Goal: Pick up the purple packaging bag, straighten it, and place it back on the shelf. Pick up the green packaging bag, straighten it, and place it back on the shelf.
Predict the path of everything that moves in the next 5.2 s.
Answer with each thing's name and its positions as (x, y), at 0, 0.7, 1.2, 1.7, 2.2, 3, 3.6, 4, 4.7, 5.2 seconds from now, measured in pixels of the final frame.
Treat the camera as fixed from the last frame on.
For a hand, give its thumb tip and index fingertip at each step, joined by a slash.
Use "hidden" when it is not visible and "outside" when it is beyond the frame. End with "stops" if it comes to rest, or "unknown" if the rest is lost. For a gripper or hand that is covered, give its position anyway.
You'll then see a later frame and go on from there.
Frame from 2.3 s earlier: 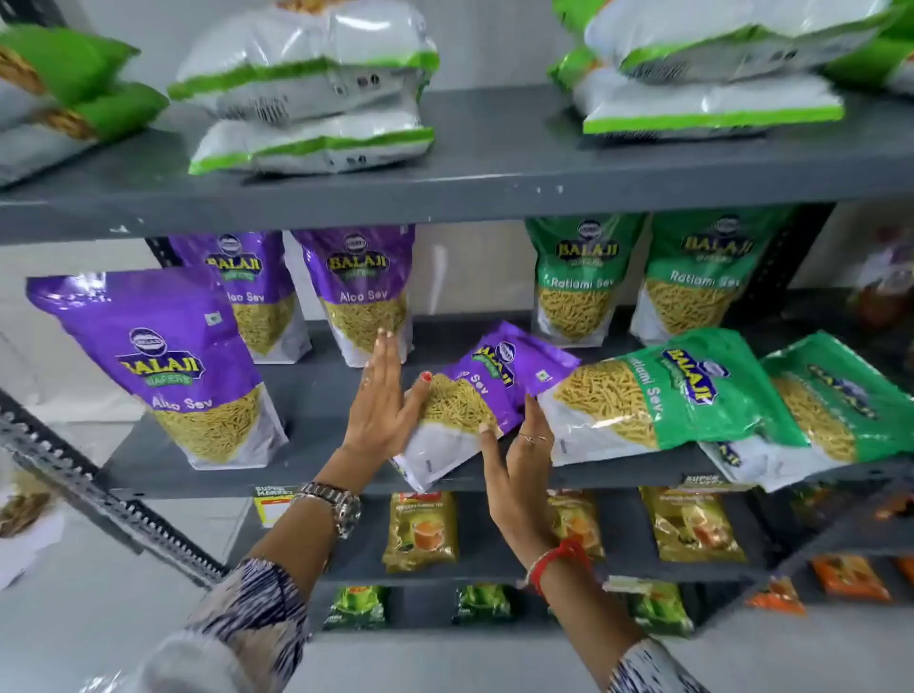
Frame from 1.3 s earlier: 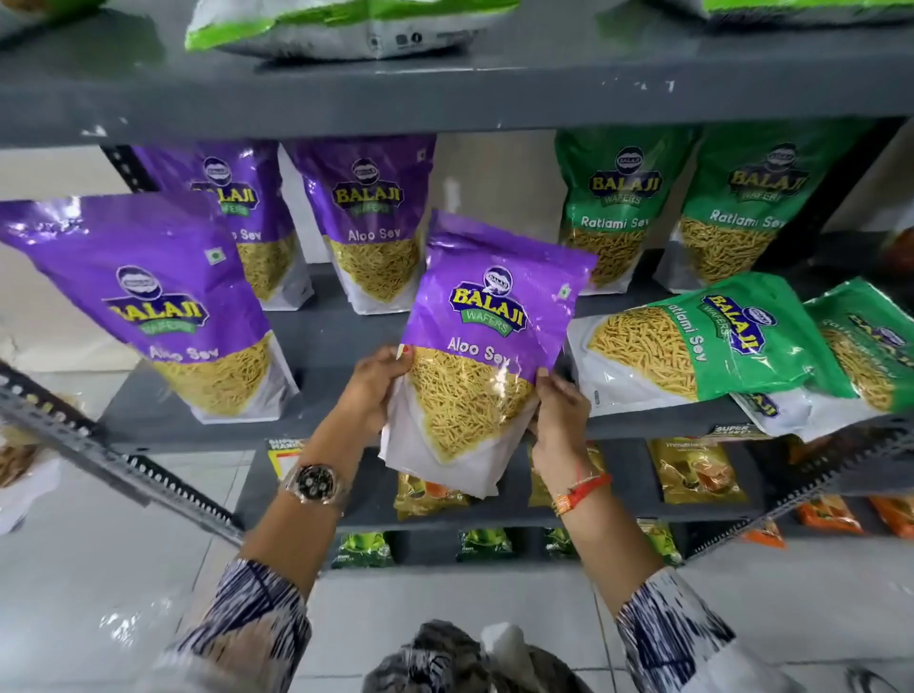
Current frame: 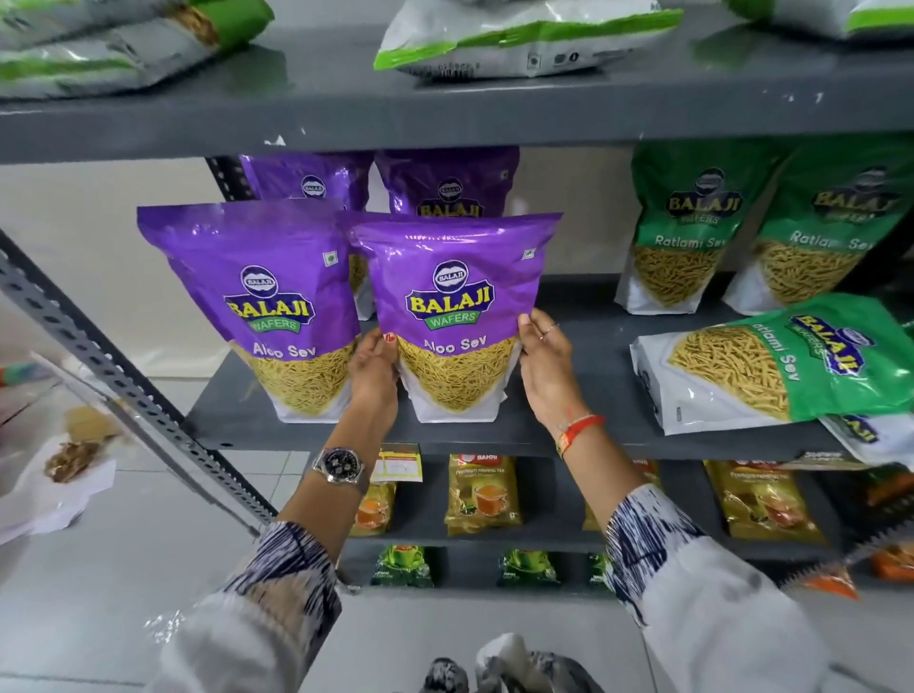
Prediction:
green Ratlami Sev bag: (778, 364) (776, 368) (762, 370) (760, 368) (839, 315) (733, 303) stops
green Ratlami Sev bag: (878, 433) (878, 433) (878, 433) (878, 433) (878, 433) (878, 433) (878, 433) outside outside outside
left hand: (396, 344)/(397, 330) (568, 357)/(564, 349) (724, 326)/(707, 345) (691, 352)/(706, 357) (729, 333)/(771, 340) (650, 333)/(653, 320) (701, 355)/(728, 362) (874, 310)/(880, 305) (842, 377)/(852, 402) (862, 398)/(900, 410)
right hand: (518, 317)/(507, 310) (733, 408)/(750, 411) (785, 423)/(786, 423) (830, 422)/(823, 407) outside (814, 330)/(793, 326) (913, 371)/outside outside outside outside

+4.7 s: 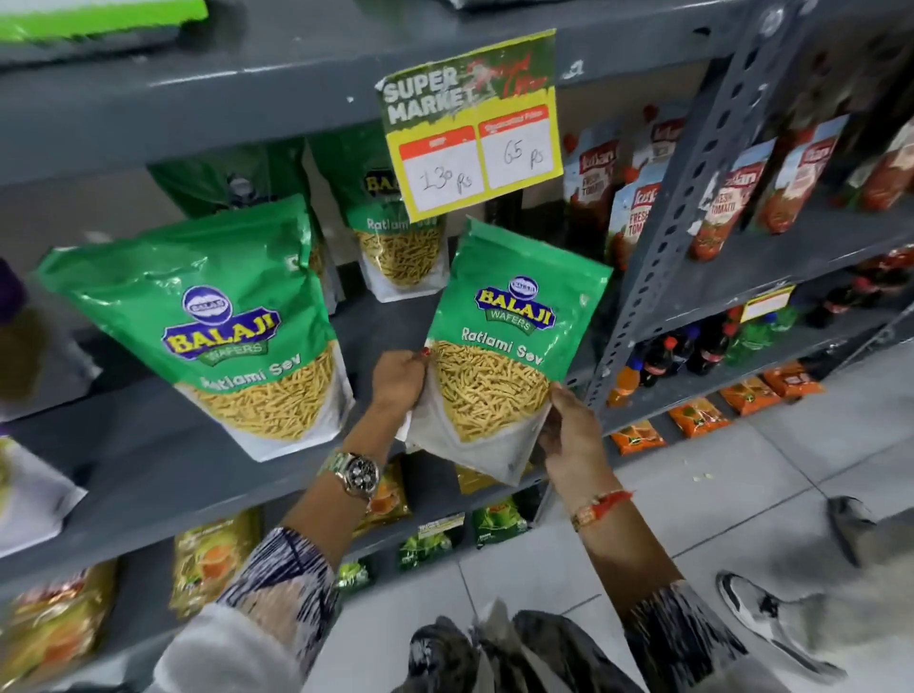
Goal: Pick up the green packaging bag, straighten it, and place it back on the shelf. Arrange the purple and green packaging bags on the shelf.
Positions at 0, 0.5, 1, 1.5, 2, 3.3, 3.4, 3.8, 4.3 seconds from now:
green Ratlami Sev bag: (228, 340) (228, 340) (228, 340) (228, 340) (228, 340) (257, 341) (264, 336) (270, 330) (277, 343)
green Ratlami Sev bag: (500, 347) (481, 346) (451, 286) (449, 294) (451, 292) stops
left hand: (425, 356)/(427, 382) (388, 393)/(401, 403) (382, 339)/(389, 336) (393, 329)/(403, 321) (399, 326)/(406, 314) (222, 392)/(234, 381) (231, 388)/(239, 377) (236, 386)/(242, 373) (155, 468)/(161, 443)
right hand: (543, 391)/(536, 385) (549, 387)/(534, 384) (514, 302)/(503, 298) (513, 300)/(487, 297) (512, 298)/(485, 296) (320, 375)/(336, 353) (325, 368)/(352, 346) (326, 364)/(359, 346) (285, 448)/(300, 432)

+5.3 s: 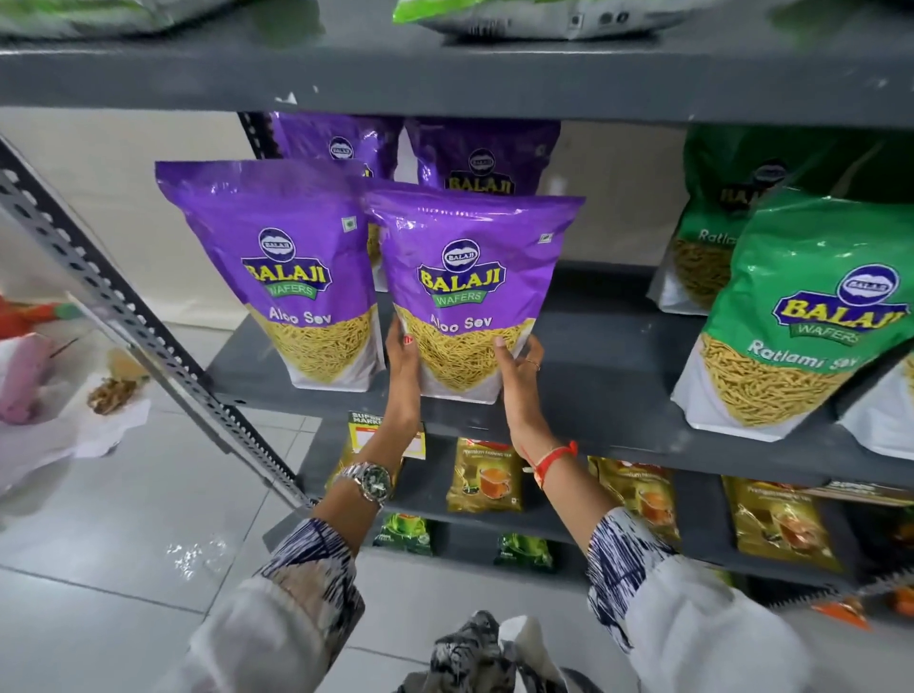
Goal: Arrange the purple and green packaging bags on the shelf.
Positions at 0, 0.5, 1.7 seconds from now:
purple Aloo Sev bag: (290, 279) (290, 279) (309, 283)
left hand: (427, 326)/(401, 313) (468, 374)/(433, 336) (240, 319)/(274, 313)
right hand: (492, 340)/(514, 328) (552, 391)/(588, 354) (329, 340)/(357, 309)

